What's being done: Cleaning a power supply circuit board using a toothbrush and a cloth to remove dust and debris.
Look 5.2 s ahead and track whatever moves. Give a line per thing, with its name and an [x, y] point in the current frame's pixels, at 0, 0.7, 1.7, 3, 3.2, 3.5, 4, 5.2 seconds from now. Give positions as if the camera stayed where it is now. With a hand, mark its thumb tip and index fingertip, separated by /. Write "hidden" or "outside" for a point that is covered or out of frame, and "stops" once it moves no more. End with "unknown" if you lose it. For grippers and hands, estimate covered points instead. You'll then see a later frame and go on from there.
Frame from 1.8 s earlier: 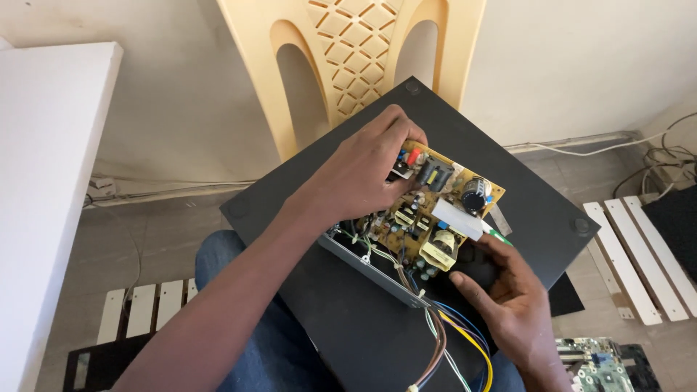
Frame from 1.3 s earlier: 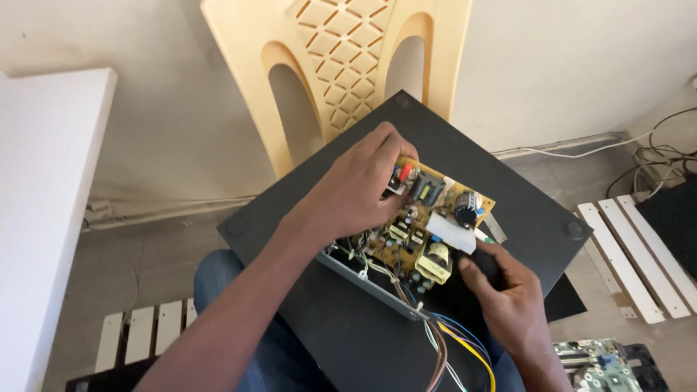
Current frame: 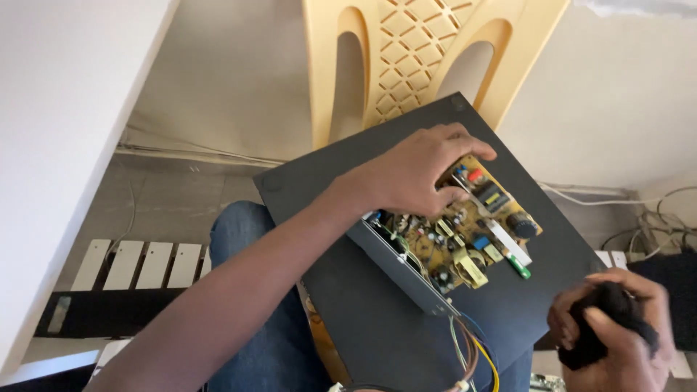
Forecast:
yellow power supply circuit board: [466, 225] [467, 205] [465, 193] [468, 226] [472, 223] [480, 225] [481, 225] [495, 223]
black cloth: [604, 321] [414, 228] [421, 222] [546, 271] [525, 298] [510, 309] [496, 310] [496, 310]
green and white toothbrush: [516, 265] [516, 265] [516, 265] [516, 265] [516, 265] [516, 265] [522, 259] [617, 222]
left hand: [464, 195]/[492, 156] [461, 190]/[487, 163] [463, 184]/[490, 157] [475, 208]/[494, 170] [483, 209]/[493, 169] [491, 212]/[504, 172] [472, 198]/[528, 188] [494, 200]/[514, 174]
right hand: [589, 309]/[594, 276] [419, 246]/[403, 228] [419, 254]/[406, 228] [559, 258]/[538, 238] [544, 292]/[516, 272] [541, 296]/[503, 282] [518, 267]/[526, 254] [673, 269]/[671, 259]

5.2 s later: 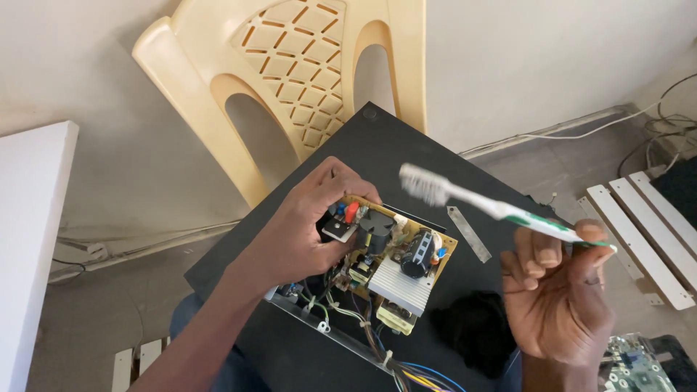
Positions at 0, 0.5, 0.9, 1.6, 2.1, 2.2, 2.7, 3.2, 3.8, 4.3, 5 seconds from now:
yellow power supply circuit board: [382, 264] [385, 263] [386, 264] [383, 264] [381, 267] [381, 265] [378, 267] [373, 269] [371, 273] [374, 268] [366, 270]
green and white toothbrush: [512, 215] [479, 232] [481, 234] [497, 235] [459, 228] [461, 232] [456, 236] [387, 261] [372, 287] [375, 272] [352, 280]
left hand: [376, 236]/[382, 203] [378, 234]/[382, 207] [378, 236]/[379, 203] [372, 237]/[378, 206] [370, 239]/[373, 206] [371, 238]/[372, 207] [368, 242]/[371, 211] [362, 239]/[369, 209] [362, 243]/[365, 214] [369, 245]/[370, 212] [367, 252]/[365, 221]
right hand: [596, 248]/[582, 241] [566, 239]/[536, 241] [572, 250]/[534, 249] [578, 251]/[548, 253] [542, 248]/[512, 243] [553, 251]/[523, 251] [545, 260]/[514, 262] [450, 295]/[443, 278] [416, 318]/[424, 326] [407, 302]/[430, 305] [398, 310]/[416, 313]

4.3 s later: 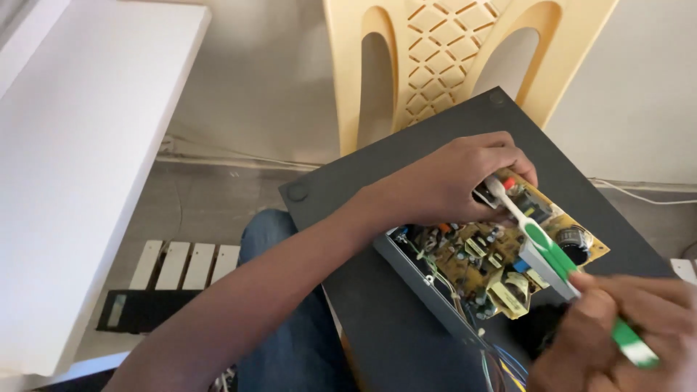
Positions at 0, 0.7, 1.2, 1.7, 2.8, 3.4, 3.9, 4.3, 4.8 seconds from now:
green and white toothbrush: [547, 246] [531, 244] [551, 276] hidden [584, 146] [667, 162] [595, 204] [600, 205] [619, 223]
left hand: [508, 221]/[530, 189] [504, 227]/[519, 196] [501, 226]/[520, 194] [512, 219]/[527, 188] [506, 236]/[530, 176] [508, 239]/[537, 163] [511, 227]/[543, 153] [509, 219]/[546, 151] [512, 219]/[533, 184]
right hand: [590, 285]/[590, 297] [593, 288]/[595, 299] [598, 320]/[599, 361] unknown

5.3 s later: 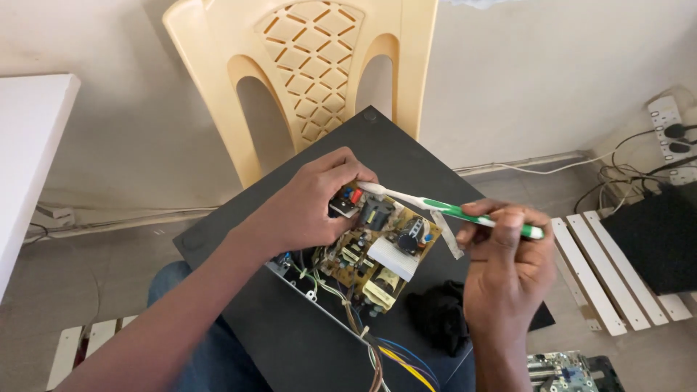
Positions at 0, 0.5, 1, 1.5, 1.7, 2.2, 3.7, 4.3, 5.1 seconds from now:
green and white toothbrush: [442, 207] [517, 254] [487, 253] [491, 239] [497, 246] [542, 251] [497, 258] [491, 288] [505, 295]
left hand: [362, 226]/[374, 189] [369, 217]/[375, 196] [360, 219]/[373, 198] [358, 224]/[367, 196] stops
right hand: [520, 221]/[509, 224] [612, 276]/[584, 280] [577, 280]/[552, 283] [578, 250]/[558, 245] [585, 271]/[562, 263] [618, 265]/[581, 243] [534, 237]/[533, 247] [545, 291]/[542, 297] [585, 314]/[561, 314]

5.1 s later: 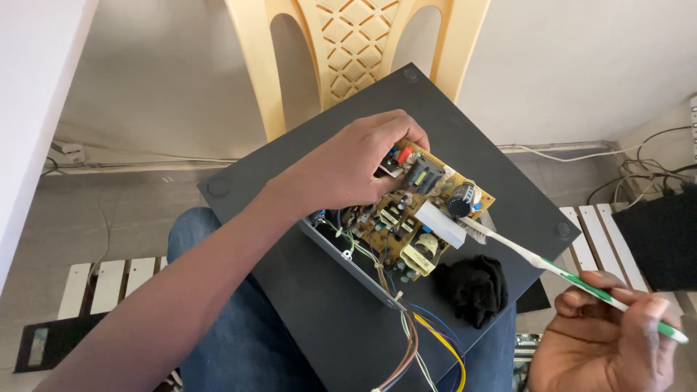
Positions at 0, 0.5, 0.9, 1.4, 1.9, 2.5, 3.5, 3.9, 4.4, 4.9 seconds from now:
green and white toothbrush: [558, 271] [598, 273] [559, 248] [546, 252] [551, 262] [560, 268] [507, 295] [535, 296] [535, 287] [545, 283]
left hand: [405, 184]/[421, 155] [409, 183]/[421, 158] [422, 180]/[430, 160] [426, 182]/[435, 159] [415, 185]/[424, 159] [408, 188]/[418, 160] [431, 177]/[434, 158] [430, 179]/[434, 157] [418, 183]/[428, 157] [414, 193]/[421, 159]
right hand: [653, 298]/[619, 296] [668, 306]/[653, 293] [630, 258]/[626, 257] [611, 270]/[605, 268] [632, 287]/[616, 278] [618, 291]/[593, 280] [555, 325]/[536, 314] [612, 320]/[573, 312] [591, 309]/[566, 302] [603, 303]/[580, 303]

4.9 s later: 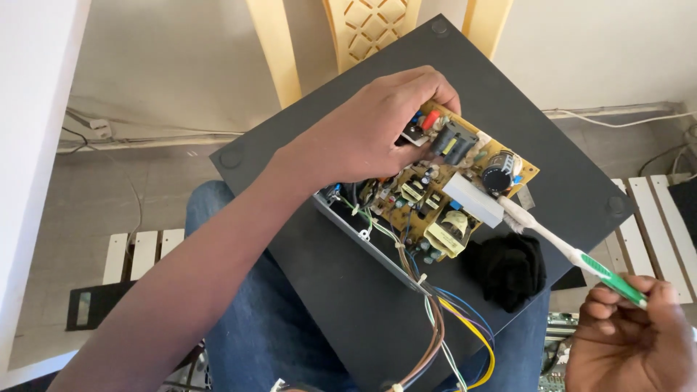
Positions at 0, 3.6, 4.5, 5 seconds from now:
green and white toothbrush: [594, 266] [659, 131] [572, 96] [573, 95]
left hand: [441, 162]/[450, 121] [406, 156]/[439, 117] [398, 151]/[444, 122] [412, 157]/[443, 125]
right hand: [667, 291]/[636, 289] [681, 94]/[676, 108] [641, 12]/outside [617, 19]/[626, 21]

